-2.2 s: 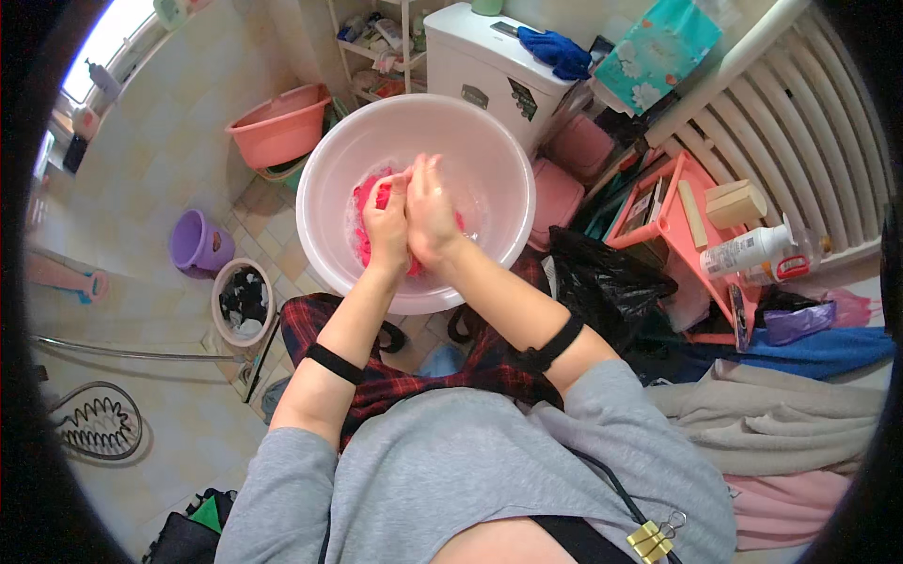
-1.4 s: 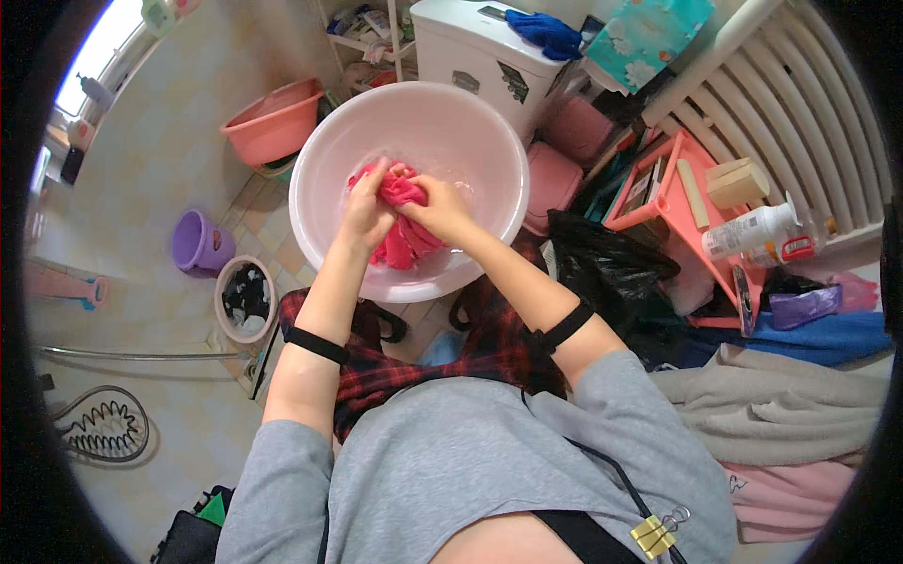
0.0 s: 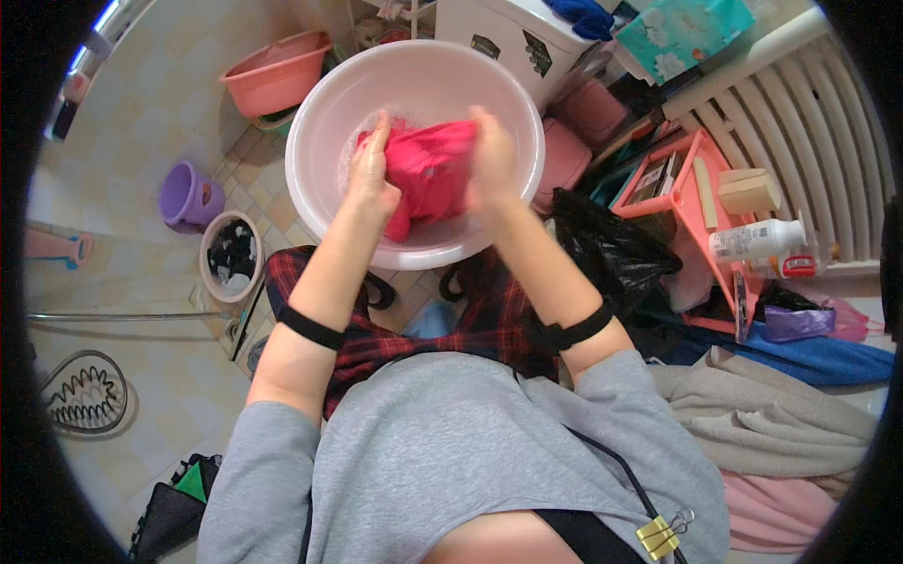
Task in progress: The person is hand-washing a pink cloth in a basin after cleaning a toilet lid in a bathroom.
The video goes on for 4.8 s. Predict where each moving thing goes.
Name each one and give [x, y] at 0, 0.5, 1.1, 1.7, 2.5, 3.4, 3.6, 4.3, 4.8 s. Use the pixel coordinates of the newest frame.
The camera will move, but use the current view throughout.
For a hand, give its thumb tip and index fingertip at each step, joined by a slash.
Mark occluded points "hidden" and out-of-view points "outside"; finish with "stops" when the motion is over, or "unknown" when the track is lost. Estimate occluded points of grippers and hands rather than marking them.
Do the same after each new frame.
pink cloth: [427, 172] [441, 175] [448, 114] [442, 89] [429, 152] [453, 175] [448, 177] [451, 148] [403, 166]
left hand: [387, 117]/[401, 124] [424, 110]/[433, 129] [405, 175]/[397, 113] [362, 119]/[362, 114] [385, 125]/[370, 108] [380, 120]/[398, 126] [385, 125]/[401, 131] [369, 120]/[404, 137] [401, 130]/[418, 134]
right hand: [457, 121]/[449, 129] [451, 84]/[453, 97] [480, 39]/[462, 27] outside [477, 119]/[469, 109] [392, 100]/[399, 121] [417, 95]/[418, 116] [447, 80]/[456, 64] [399, 144]/[407, 153]

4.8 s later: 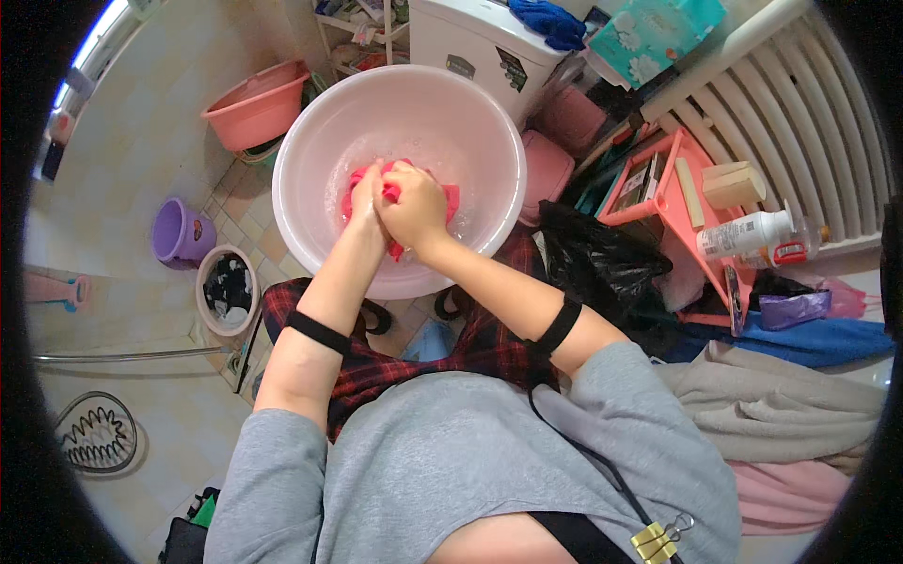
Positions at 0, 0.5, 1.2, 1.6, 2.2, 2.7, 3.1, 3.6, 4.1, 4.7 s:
pink cloth: [391, 195] [404, 207] [418, 216] [399, 157] [384, 220] [400, 205] [390, 196] [390, 209] [405, 202] [408, 218]
left hand: [386, 158]/[404, 161] [393, 158]/[391, 171] [376, 169]/[400, 172] [351, 148]/[388, 161] [382, 155]/[399, 155] [377, 151]/[400, 151] [361, 151]/[384, 148] [383, 168]/[395, 160] [372, 154]/[396, 153] [378, 163]/[394, 165]
right hand: [385, 174]/[394, 182] [423, 143]/[437, 141] [407, 145]/[407, 140] [399, 76]/[387, 82] [386, 154]/[388, 158] [395, 148]/[407, 139] [368, 155]/[376, 146] [378, 162]/[387, 160] [393, 169]/[395, 153] [396, 153]/[406, 164]

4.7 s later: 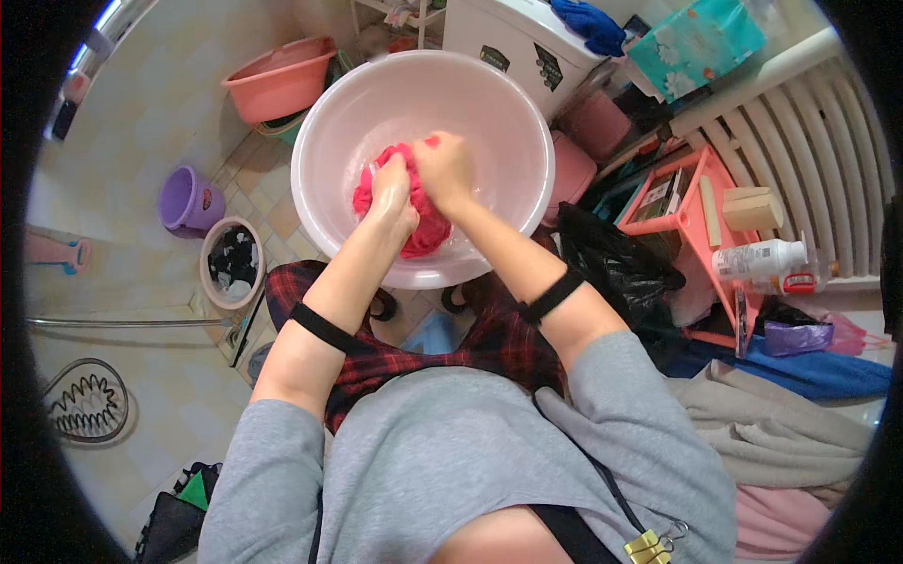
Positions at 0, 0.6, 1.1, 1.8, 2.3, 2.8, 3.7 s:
pink cloth: [420, 209] [429, 198] [390, 184] [441, 204] [414, 202] [417, 220] [417, 220]
left hand: [392, 150]/[409, 153] [406, 137]/[424, 133] [388, 144]/[407, 138] [436, 178]/[423, 174] [404, 141]/[425, 157] [408, 152]/[419, 152] [381, 160]/[391, 166]
right hand: [413, 142]/[422, 153] [423, 123]/[427, 127] [376, 156]/[386, 163] [421, 143]/[422, 147] [388, 178]/[402, 180] [388, 155]/[397, 160] [382, 166]/[390, 170]

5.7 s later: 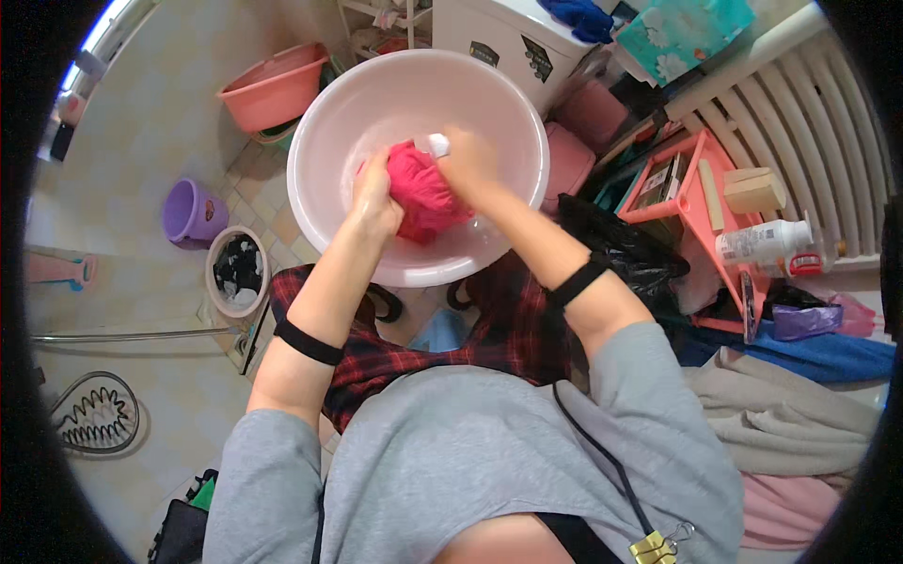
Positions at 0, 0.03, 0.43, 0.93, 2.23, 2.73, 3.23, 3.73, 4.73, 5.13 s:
pink cloth: [423, 190] [425, 191] [440, 182] [443, 179] [448, 154] [438, 207] [429, 208] [440, 173] [453, 169] [455, 219]
left hand: [383, 146]/[405, 146] [379, 141]/[404, 139] [379, 122]/[426, 131] [379, 154]/[406, 163] [396, 97]/[419, 93] [408, 137]/[415, 142] [415, 128]/[427, 134] [435, 151]/[426, 121] [414, 120]/[427, 116] [398, 117]/[422, 136]
right hand: [424, 147]/[436, 138] [431, 142]/[446, 129] [450, 126]/[454, 128] [446, 110]/[450, 109] [491, 102]/[493, 88] [412, 123]/[418, 136] [427, 122]/[431, 136] [452, 144]/[451, 121] [513, 109]/[488, 98] [424, 133]/[434, 151]

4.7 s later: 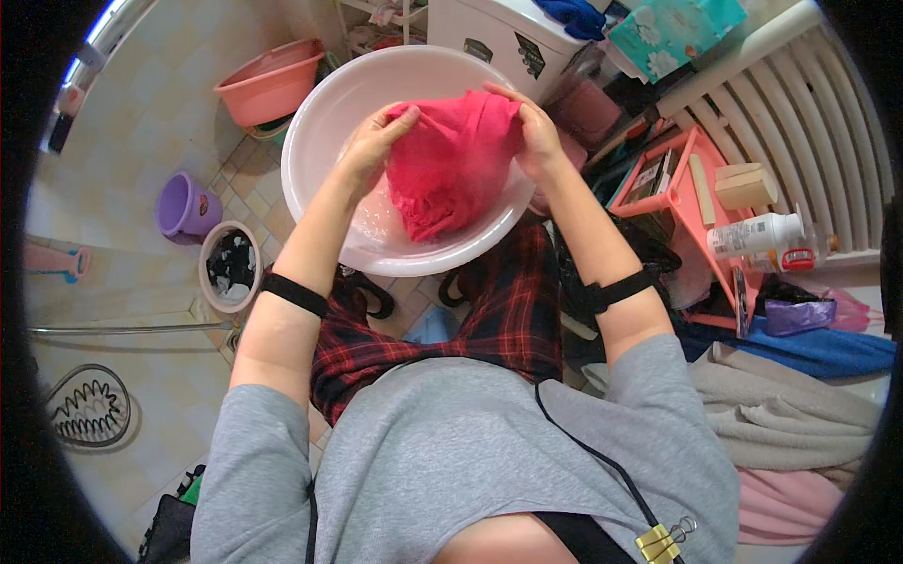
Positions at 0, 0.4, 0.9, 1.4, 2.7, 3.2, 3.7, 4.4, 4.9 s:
pink cloth: [449, 159] [450, 208] [427, 177] [433, 140] [397, 166] [464, 132] [415, 188] [419, 177] [451, 129]
left hand: [412, 111]/[425, 107] [396, 109]/[419, 127] [378, 104]/[393, 112] [353, 103]/[379, 103] [374, 110]/[393, 111] [417, 183]/[406, 148] [364, 104]/[400, 120] [370, 105]/[383, 115] [435, 182]/[427, 147]
right hand: [509, 103]/[485, 91] [422, 123]/[431, 141] [437, 119]/[434, 133] [525, 79]/[518, 79] [386, 146]/[396, 113] [578, 27]/[568, 20] [395, 124]/[411, 136] [425, 120]/[413, 111] [479, 56]/[452, 51]

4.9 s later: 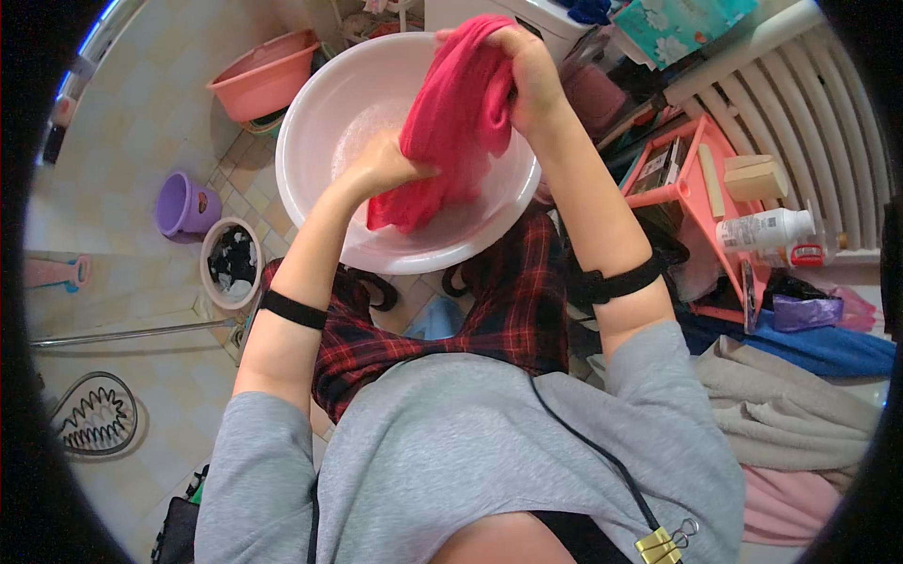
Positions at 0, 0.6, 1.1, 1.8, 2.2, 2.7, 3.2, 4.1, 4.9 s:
pink cloth: [451, 120] [430, 184] [430, 190] [405, 175] [442, 183] [424, 184] [426, 107] [435, 128] [425, 176]
left hand: [436, 175]/[427, 137] [395, 128]/[416, 132] [398, 122]/[418, 123] [356, 127]/[380, 131] [388, 125]/[406, 130] [381, 91]/[396, 110] [423, 170]/[395, 130] [384, 152]/[353, 96] [354, 122]/[355, 125]
right hand: [480, 41]/[450, 36] [418, 100]/[425, 100] [408, 102]/[416, 113] [373, 174]/[369, 153] [412, 111]/[411, 132] [409, 145]/[410, 108] [422, 30]/[408, 23] [463, 69]/[460, 52] [482, 139]/[487, 114]

